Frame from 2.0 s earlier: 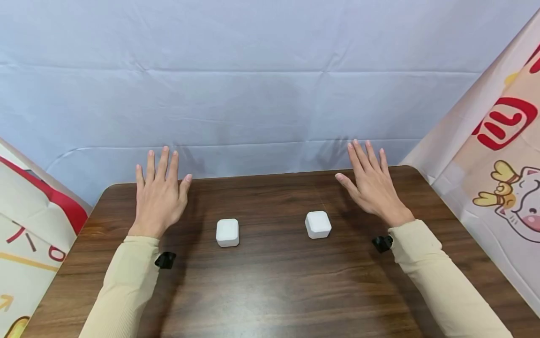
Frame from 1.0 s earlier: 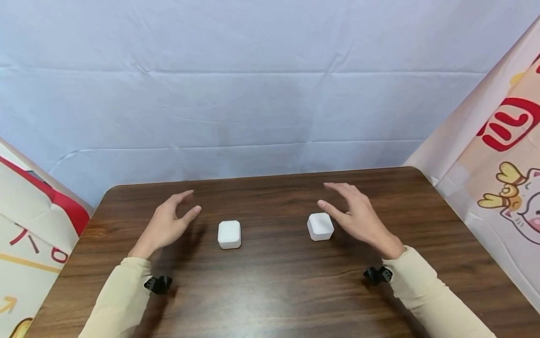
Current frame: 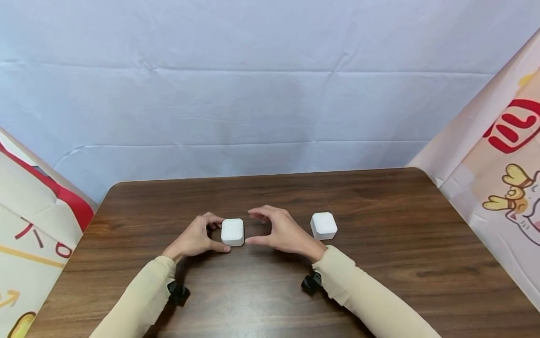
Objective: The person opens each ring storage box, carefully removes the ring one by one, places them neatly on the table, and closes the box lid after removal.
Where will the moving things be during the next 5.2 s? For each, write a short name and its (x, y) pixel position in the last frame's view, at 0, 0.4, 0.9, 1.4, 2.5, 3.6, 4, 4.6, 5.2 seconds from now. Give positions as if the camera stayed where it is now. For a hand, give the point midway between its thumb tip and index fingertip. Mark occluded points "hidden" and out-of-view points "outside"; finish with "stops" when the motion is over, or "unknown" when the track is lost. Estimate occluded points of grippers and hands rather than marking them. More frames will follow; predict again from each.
thin silver ring: hidden hidden hidden (233, 234) (232, 231) (230, 273) stops
right hand: (254, 227) (244, 230) (240, 233) (243, 222) (241, 233) (238, 273) (242, 265) (246, 213) (241, 224)

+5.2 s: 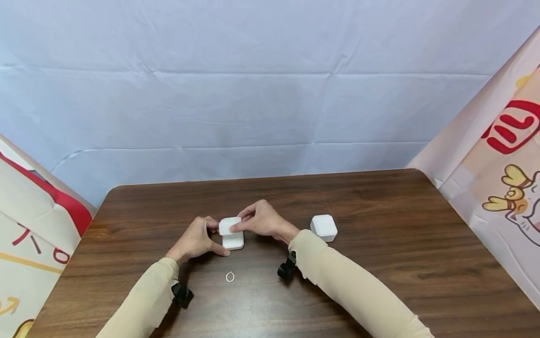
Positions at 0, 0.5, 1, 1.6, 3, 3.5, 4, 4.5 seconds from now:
left hand: (235, 243) (235, 242) (246, 227) (318, 225) (322, 220) (328, 228) stops
right hand: (240, 227) (252, 233) (340, 218) (329, 229) stops

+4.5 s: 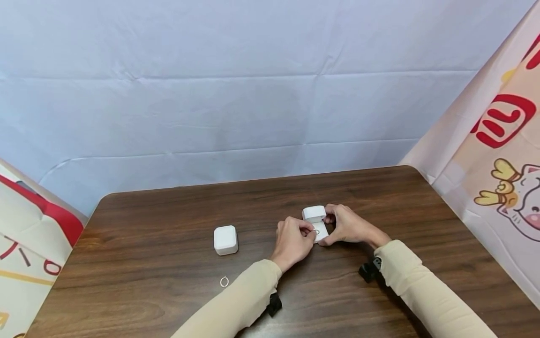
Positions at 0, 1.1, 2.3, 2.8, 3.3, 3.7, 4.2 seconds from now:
silver ring: (316, 232) hidden (316, 263) stops
left hand: (320, 231) (325, 265) (315, 213) (317, 216) (318, 222) (319, 226) (317, 228)

